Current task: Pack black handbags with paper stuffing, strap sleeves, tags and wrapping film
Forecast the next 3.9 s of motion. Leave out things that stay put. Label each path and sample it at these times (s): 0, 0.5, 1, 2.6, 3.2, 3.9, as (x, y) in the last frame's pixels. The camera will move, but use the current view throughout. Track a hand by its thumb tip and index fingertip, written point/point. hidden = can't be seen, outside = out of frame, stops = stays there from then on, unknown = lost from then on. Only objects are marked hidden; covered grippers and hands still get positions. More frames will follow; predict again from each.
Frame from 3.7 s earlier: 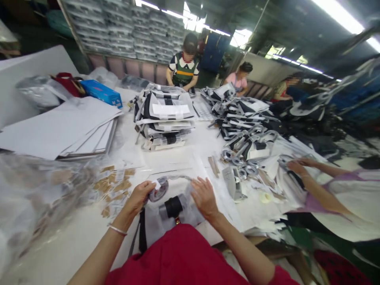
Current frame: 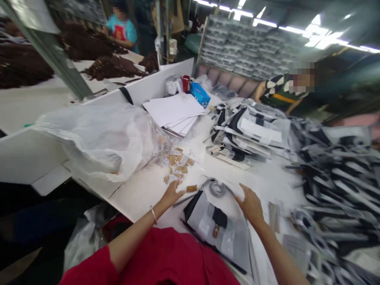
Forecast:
black handbag wrapped in white tissue: (217, 228) (219, 226) (223, 215) (284, 107) (257, 126) (260, 117)
coiled strap in a sleeve: (217, 188) (217, 189) (221, 182) (266, 84) (264, 102) (264, 102)
left hand: (186, 191)/(182, 180) (203, 204)/(200, 197) (203, 197)/(203, 189) (256, 91)/(248, 94) (246, 126)/(245, 113) (246, 114)/(243, 105)
right hand: (236, 196)/(240, 185) (238, 240)/(235, 243) (246, 229)/(240, 226) unknown

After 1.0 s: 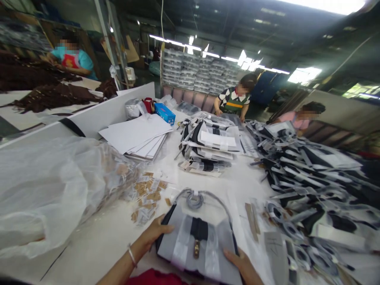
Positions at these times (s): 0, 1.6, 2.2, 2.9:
black handbag wrapped in white tissue: (197, 244) (217, 123) (216, 135) (215, 128)
coiled strap in a sleeve: (195, 201) (204, 103) (214, 116) (214, 116)
left hand: (174, 229)/(177, 216) (195, 111)/(193, 113) (207, 138)/(203, 126) (204, 127)/(201, 119)

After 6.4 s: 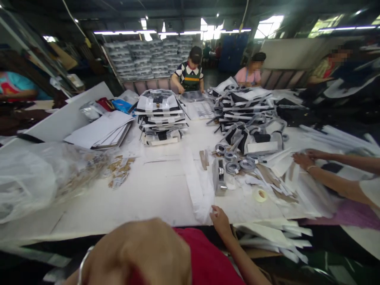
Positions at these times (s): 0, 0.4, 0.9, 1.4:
right hand: (214, 214)/(213, 207) (213, 205)/(217, 198) (206, 201)/(210, 191) (203, 232)/(205, 223)

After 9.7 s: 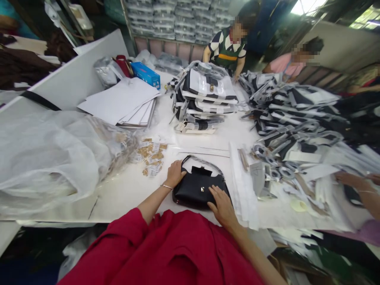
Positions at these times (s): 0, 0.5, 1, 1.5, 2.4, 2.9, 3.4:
left hand: (185, 172)/(183, 162) (196, 207)/(197, 196) (197, 207)/(197, 193) (197, 207)/(197, 193) (196, 209)/(196, 196) (182, 174)/(179, 169) (184, 164)/(185, 171)
right hand: (211, 202)/(209, 190) (201, 210)/(200, 197) (197, 191)/(202, 197) (199, 192)/(202, 197) (200, 192)/(202, 196) (197, 189)/(203, 196) (221, 188)/(224, 187)

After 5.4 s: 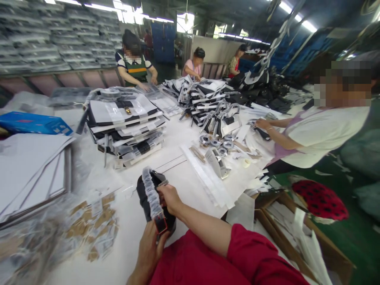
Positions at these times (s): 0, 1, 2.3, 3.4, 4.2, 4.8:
black handbag with gold clasp: (157, 204) (165, 195) (162, 181) (161, 185) stops
small piece of translucent film: hidden hidden hidden (209, 192) (181, 222) (187, 211)
left hand: (164, 230)/(165, 221) (165, 202)/(161, 201) (162, 212)/(157, 214) (190, 222)/(191, 216) (176, 209)/(186, 211) (189, 205)/(191, 207)
right hand: (156, 188)/(157, 191) (225, 191)/(228, 190) (245, 162)/(246, 163) (207, 189)/(206, 189) (214, 196)/(217, 198) (191, 220)/(189, 220)

